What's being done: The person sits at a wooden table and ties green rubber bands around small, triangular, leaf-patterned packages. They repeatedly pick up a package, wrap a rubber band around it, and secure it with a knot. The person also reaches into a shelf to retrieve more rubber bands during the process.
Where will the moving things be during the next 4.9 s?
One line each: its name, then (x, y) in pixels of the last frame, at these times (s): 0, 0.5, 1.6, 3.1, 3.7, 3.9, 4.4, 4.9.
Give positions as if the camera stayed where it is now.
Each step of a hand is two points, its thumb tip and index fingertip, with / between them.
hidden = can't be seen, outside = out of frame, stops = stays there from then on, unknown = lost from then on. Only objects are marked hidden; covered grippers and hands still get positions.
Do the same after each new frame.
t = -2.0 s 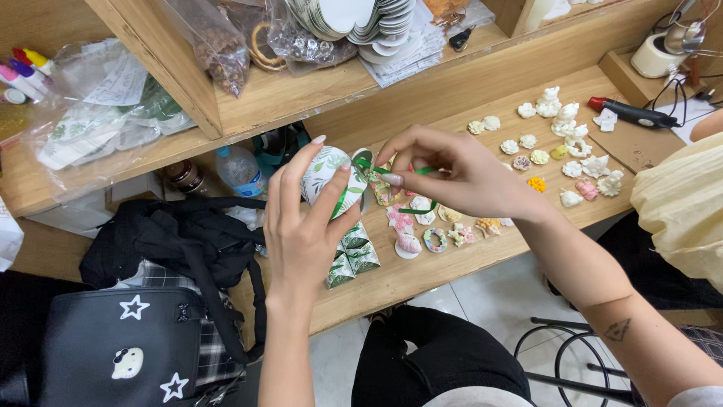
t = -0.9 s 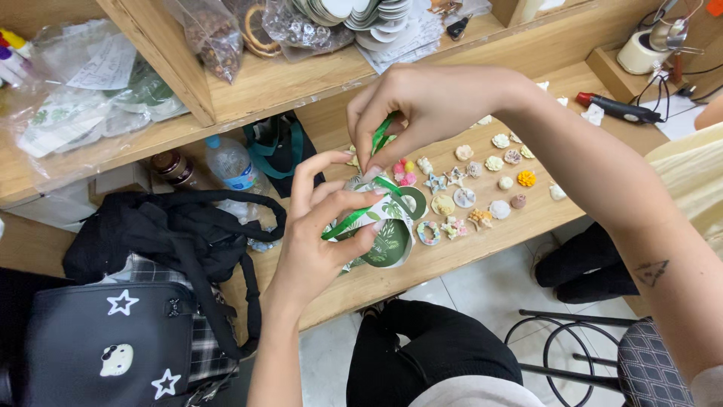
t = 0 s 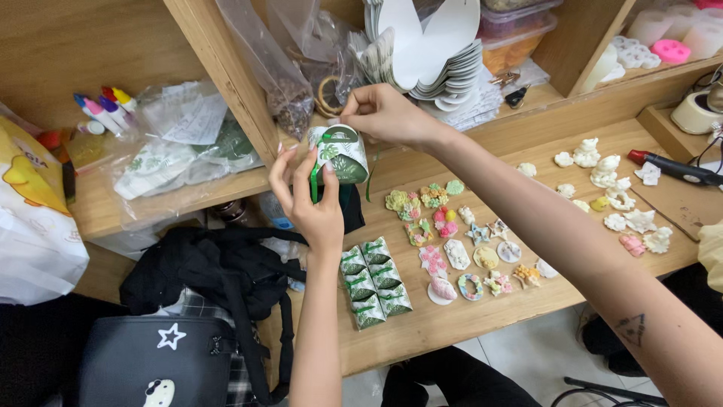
leaf-patterned paper gift box: (340, 155) (349, 161) (355, 152) (349, 155) (360, 157) stops
green ribbon: (317, 164) (331, 147) (371, 110) (347, 134) (381, 197) (370, 197) (389, 191) (384, 203)
left hand: (329, 168)/(317, 153) (322, 164)/(308, 149) (330, 142)/(327, 139) (335, 140)/(330, 136) (342, 143)/(336, 140) (340, 141)/(336, 139) (342, 143)/(337, 139) (347, 141)/(341, 138)
right hand: (340, 124)/(348, 129) (342, 128)/(348, 131) (374, 114)/(364, 99) (363, 140)/(362, 127) (361, 129)/(365, 122) (361, 136)/(364, 126) (372, 124)/(370, 121) (365, 132)/(366, 125)

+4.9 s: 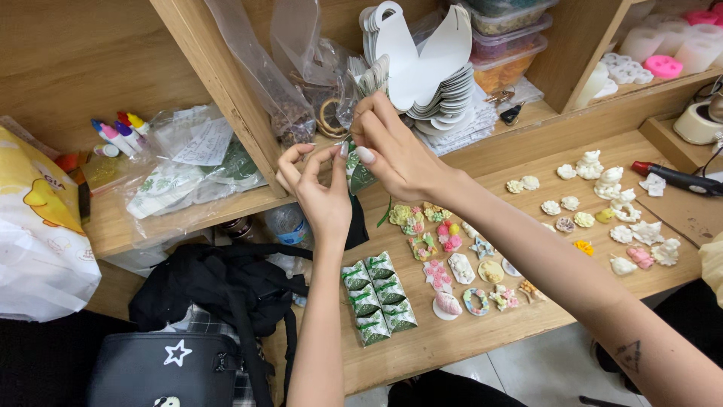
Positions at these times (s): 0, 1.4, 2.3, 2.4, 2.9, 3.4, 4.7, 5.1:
leaf-patterned paper gift box: (357, 168) (361, 157) (366, 160) (365, 159) (363, 150) (352, 147) (366, 158) (363, 159)
green ribbon: (382, 214) (374, 190) (377, 193) (376, 203) (358, 169) (354, 185) (329, 154) (335, 157)
left hand: (345, 154)/(339, 151) (346, 148)/(341, 148) (344, 149)/(340, 149) (342, 149)/(338, 148) (341, 133)/(340, 130) (344, 138)/(344, 134) (347, 145)/(348, 139) (344, 140)/(344, 139)
right hand: (362, 145)/(363, 139) (377, 145)/(369, 124) (405, 236)/(406, 227) (425, 323)/(427, 306) (434, 197)/(409, 179) (370, 165)/(360, 160) (315, 124)/(310, 109) (316, 122)/(311, 107)

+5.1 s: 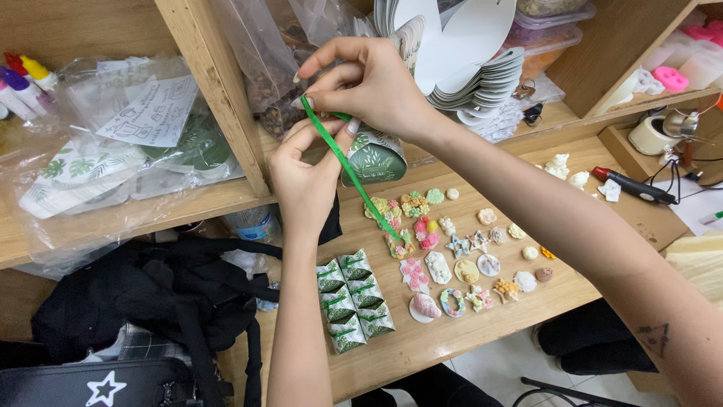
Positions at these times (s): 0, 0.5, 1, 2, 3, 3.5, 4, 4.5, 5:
leaf-patterned paper gift box: (373, 156) (377, 156) (377, 160) (373, 166) (392, 165) (399, 159) (402, 158) (397, 161) (395, 164)
green ribbon: (336, 149) (339, 134) (329, 133) (327, 124) (347, 106) (342, 129) (345, 127) (340, 129) (337, 127)
left hand: (351, 129)/(348, 126) (358, 131)/(330, 125) (356, 132)/(344, 122) (342, 134)/(347, 139) (376, 149)/(357, 140) (383, 145)/(338, 150) (383, 141)/(359, 138) (379, 144)/(363, 137) (381, 148)/(364, 141)
right hand: (314, 100)/(307, 77) (318, 102)/(309, 82) (314, 102)/(303, 82) (327, 79)/(310, 60) (314, 54)/(306, 43) (291, 95)/(280, 87) (289, 101)/(279, 95) (292, 104)/(280, 96) (288, 99)/(278, 94)

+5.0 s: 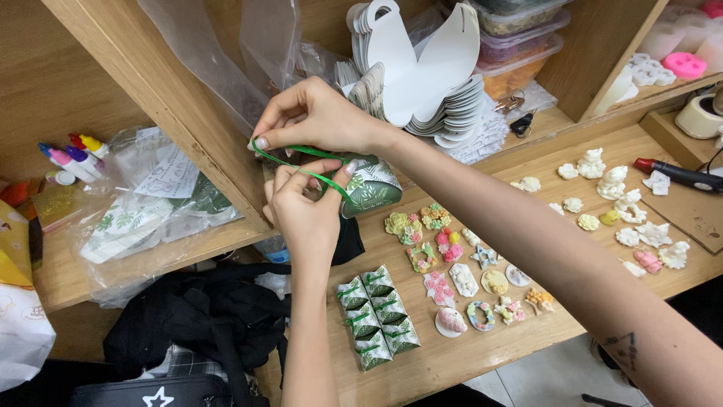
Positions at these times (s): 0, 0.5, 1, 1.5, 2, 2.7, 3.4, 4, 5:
leaf-patterned paper gift box: (368, 184) (372, 188) (404, 239) (411, 300) (446, 339) (453, 341) (425, 318) (353, 199) (352, 186)
green ribbon: (310, 159) (237, 179) (350, 193) (381, 279) (373, 291) (421, 326) (457, 349) (351, 205) (365, 207)
left hand: (353, 172)/(338, 167) (349, 170)/(344, 163) (379, 221)/(380, 218) (392, 294)/(387, 290) (435, 332)/(424, 328) (443, 341)/(435, 335) (409, 310)/(399, 308) (322, 181)/(324, 182) (328, 176)/(323, 177)
right hand: (262, 143)/(257, 139) (256, 147)/(256, 147) (286, 180)/(260, 163) (594, 297)/(506, 270) outside/(504, 385) outside/(501, 366) outside (475, 400)/(476, 397) (366, 233)/(386, 194)

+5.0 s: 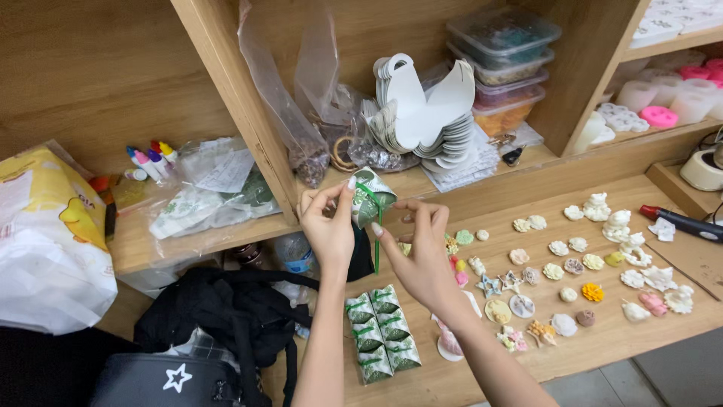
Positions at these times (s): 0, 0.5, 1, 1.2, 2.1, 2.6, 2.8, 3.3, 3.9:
green ribbon: (378, 213) (367, 193) (381, 173) (364, 167) (357, 161) (357, 165) (358, 165) (365, 162) (367, 162)
left hand: (351, 186)/(347, 187) (355, 175)/(352, 171) (351, 172)/(351, 168) (352, 173)/(351, 168) (358, 179)/(355, 170) stops
right hand: (377, 231)/(397, 201) (379, 209)/(385, 204) (379, 197)/(376, 161) (387, 174)/(367, 158) (359, 151)/(357, 138) (350, 157)/(347, 142) (353, 159)/(347, 147) (373, 169)/(372, 152) (370, 170)/(371, 153)

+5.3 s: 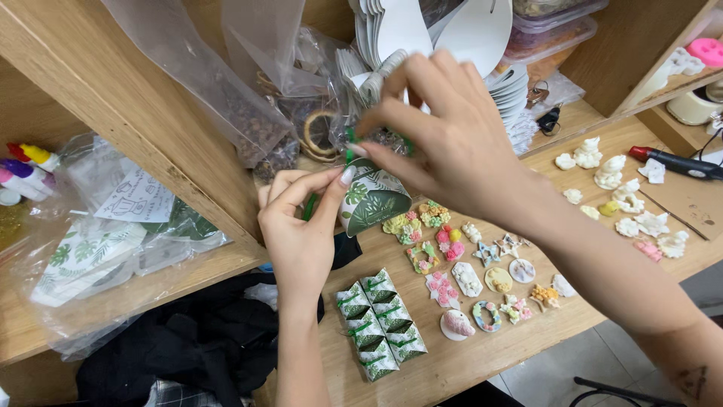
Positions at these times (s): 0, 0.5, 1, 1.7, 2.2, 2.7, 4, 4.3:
leaf-patterned paper gift box: (373, 196) (370, 193) (371, 192) (374, 193) (375, 197) (375, 198) (371, 198) (358, 196)
green ribbon: (350, 149) (392, 151) (361, 153) (366, 150) (364, 156) (360, 178) (360, 236) (345, 234)
right hand: (369, 155)/(368, 133) (408, 164)/(404, 163) (456, 166)/(405, 160) (453, 165)/(398, 162) (440, 218)/(390, 175) (475, 173)/(407, 180) (373, 214)/(367, 179) (380, 216)/(346, 211)

